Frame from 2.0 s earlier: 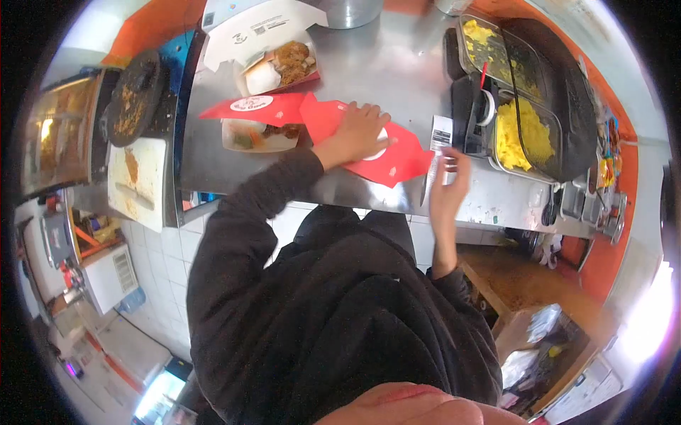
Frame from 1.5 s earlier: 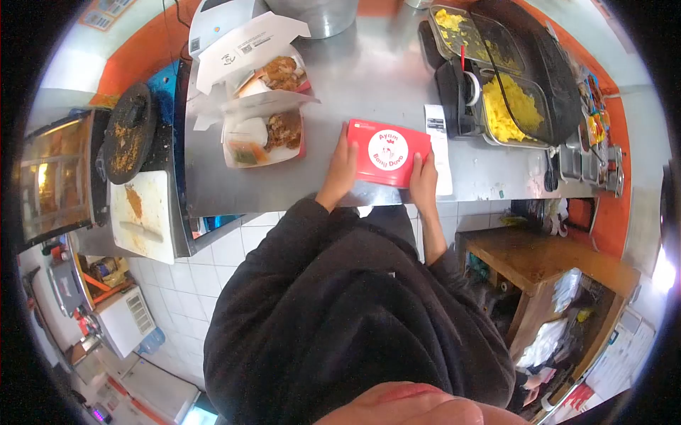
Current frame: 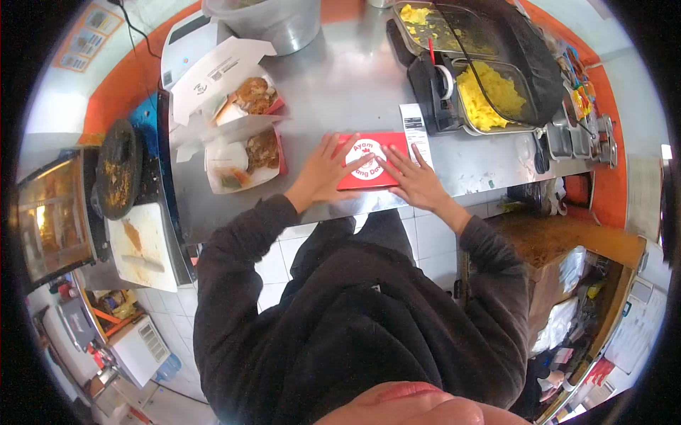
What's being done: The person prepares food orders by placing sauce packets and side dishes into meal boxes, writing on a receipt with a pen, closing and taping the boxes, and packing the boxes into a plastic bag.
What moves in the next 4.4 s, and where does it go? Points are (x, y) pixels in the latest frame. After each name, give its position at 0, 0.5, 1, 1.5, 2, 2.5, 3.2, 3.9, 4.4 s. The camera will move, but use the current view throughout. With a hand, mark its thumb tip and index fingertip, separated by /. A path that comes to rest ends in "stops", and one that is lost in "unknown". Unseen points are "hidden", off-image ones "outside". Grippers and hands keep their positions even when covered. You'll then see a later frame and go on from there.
red meal box: (245, 159) (245, 159) (245, 159) (245, 159) (245, 159) (229, 163) (235, 172) (235, 168) (289, 139)
left hand: (357, 192)/(375, 154) (361, 186)/(379, 152) (359, 188)/(378, 155) (356, 187)/(378, 152) (256, 127)/(234, 97) (216, 169)/(202, 156) (223, 182)/(211, 160) (242, 199)/(236, 155) (296, 182)/(281, 117)
right hand: (389, 188)/(379, 158) (458, 112)/(452, 114) (462, 145)/(466, 149) (373, 182)/(378, 167) (370, 240)/(363, 226) (255, 151)/(267, 140) (277, 154)/(272, 133) (280, 180)/(251, 167) (464, 110)/(464, 108)

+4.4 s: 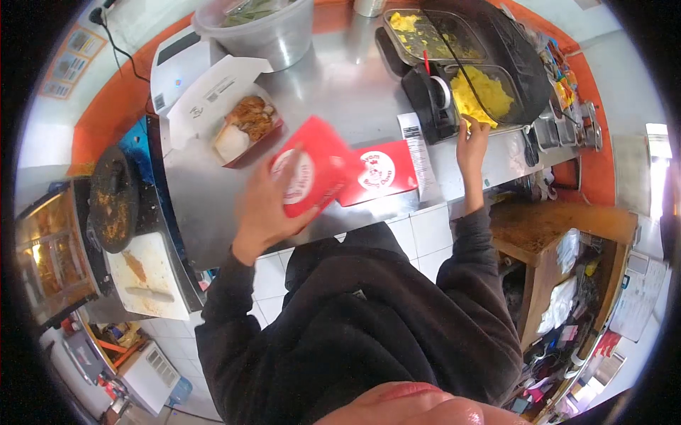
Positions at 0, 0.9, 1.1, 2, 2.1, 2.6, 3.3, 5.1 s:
red meal box: (312, 167) (382, 169) (381, 169) stops
red meal box: (245, 127) (245, 127) (245, 127) (243, 123) (245, 122) (269, 198) (271, 200) (246, 200)
left hand: (317, 206)/(298, 144) (382, 198)/(403, 153) (382, 197)/(401, 154) (228, 92)/(231, 90) (246, 114)/(240, 97) (230, 203)/(220, 190) (234, 209)/(226, 192) (256, 210)/(229, 186)
right hand: (462, 120)/(462, 117) (392, 192)/(396, 174) (386, 200)/(389, 185) (293, 233)/(279, 228) (287, 226)/(274, 221) (279, 191)/(291, 172) (295, 198)/(300, 174) (415, 169)/(412, 166)

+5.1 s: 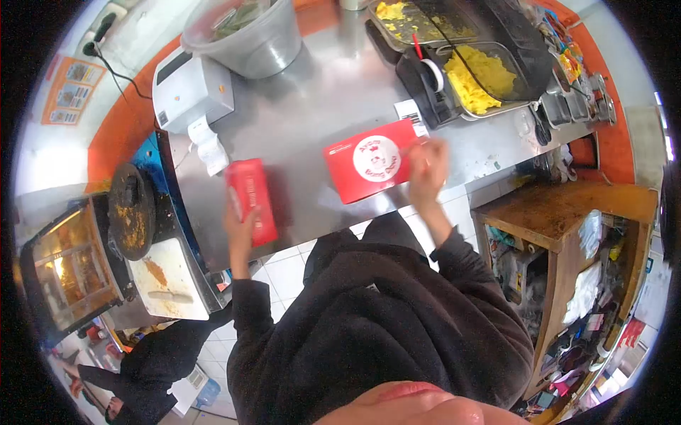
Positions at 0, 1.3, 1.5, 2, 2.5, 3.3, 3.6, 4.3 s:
red meal box: (251, 201) (390, 148) (387, 149) (378, 153) (378, 153) (378, 153) (378, 153) (372, 160)
printed order receipt: (411, 117) (411, 117) (424, 142) (452, 157) (373, 146) (375, 153) (378, 155) (373, 160)
left hand: (259, 209)/(233, 189) (387, 186)/(403, 134) (382, 187)/(398, 135) (448, 200)/(441, 188) (393, 148)/(360, 113) (383, 171)/(372, 141) (383, 174)/(372, 140) (316, 160)/(330, 153)
right hand: (406, 154)/(403, 152) (407, 187)/(403, 171) (436, 178)/(438, 159) (465, 165)/(473, 140) (459, 104)/(458, 100) (449, 130)/(444, 126) (407, 129)/(386, 81) (414, 131)/(400, 128)

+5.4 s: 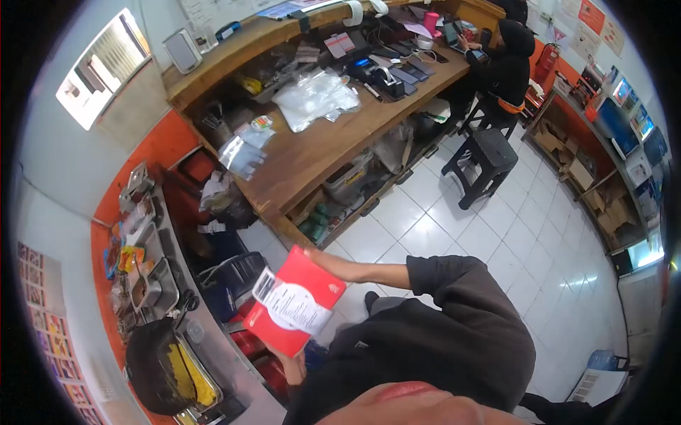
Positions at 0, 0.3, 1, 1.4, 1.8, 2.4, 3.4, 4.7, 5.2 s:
red meal box: (292, 304) (295, 210) (272, 146) stops
printed order receipt: (291, 304) (292, 202) (271, 136) stops
clear plastic bag: hidden hidden (311, 99) (320, 85) (349, 43) (331, 110) (337, 105) (343, 83) (335, 199)
left hand: (264, 331)/(276, 314) (254, 228)/(269, 216) (287, 184)/(291, 184) (330, 97)/(317, 92) (337, 97)/(329, 95) (334, 116)/(314, 115) (337, 113)/(332, 111) (364, 89)/(342, 90) (377, 175)/(356, 193)
right hand: (305, 250)/(294, 258) (313, 166)/(303, 179) (336, 105)/(342, 101) (331, 96)/(332, 97) (361, 49)/(359, 50) (342, 54)/(342, 52) (342, 59)/(341, 55) (344, 80)/(347, 89) (320, 170)/(317, 186)

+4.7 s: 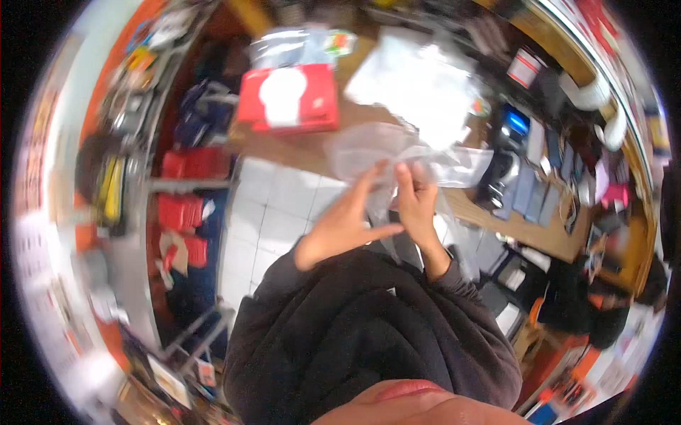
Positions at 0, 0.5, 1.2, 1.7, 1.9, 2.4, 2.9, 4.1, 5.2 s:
clear plastic bag: (399, 161) (231, 249) (238, 309) (233, 313) (238, 323) (257, 337) (270, 355) (247, 352) (286, 254)
left hand: (390, 219)/(378, 172) (247, 303)/(213, 294) (229, 347)/(230, 338) (243, 350)/(244, 342) (248, 348)/(253, 344) (261, 346)/(263, 336) (244, 347)/(241, 340) (244, 383)/(248, 384) (223, 302)/(220, 291)
right hand: (404, 161)/(394, 172) (231, 226)/(235, 219) (213, 315)/(205, 306) (200, 324)/(198, 322) (205, 330)/(204, 331) (235, 340)/(223, 342) (245, 352)/(247, 342) (207, 334)/(201, 335) (331, 240)/(344, 240)

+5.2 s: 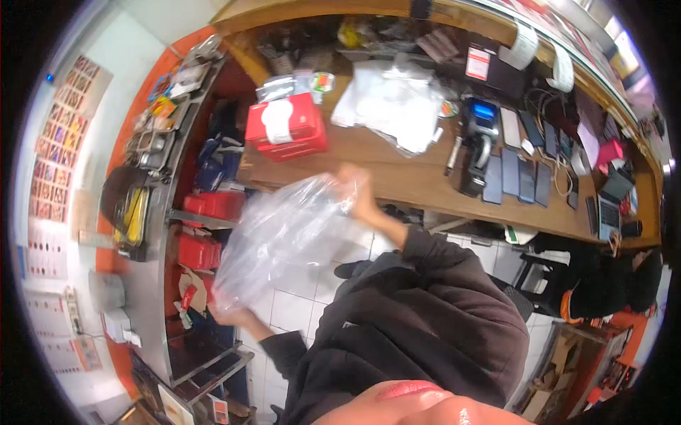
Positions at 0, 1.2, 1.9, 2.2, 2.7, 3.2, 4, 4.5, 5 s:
clear plastic bag: (282, 236) (342, 277) (273, 349) (271, 366) (275, 338) (300, 222) (356, 153) (366, 165) (365, 174)
left hand: (226, 289)/(225, 281) (306, 323)/(309, 312) (277, 399)/(275, 396) (310, 407)/(300, 406) (266, 384)/(264, 377) (240, 264)/(251, 257) (319, 163)/(336, 157) (368, 177)/(357, 151) (339, 199)/(351, 163)
right hand: (315, 210)/(326, 211) (392, 268)/(387, 266) (287, 273)/(280, 267) (293, 297)/(287, 296) (311, 313)/(319, 315) (376, 171)/(373, 185) (377, 165)/(364, 147) (389, 181)/(378, 157) (402, 183)/(390, 152)

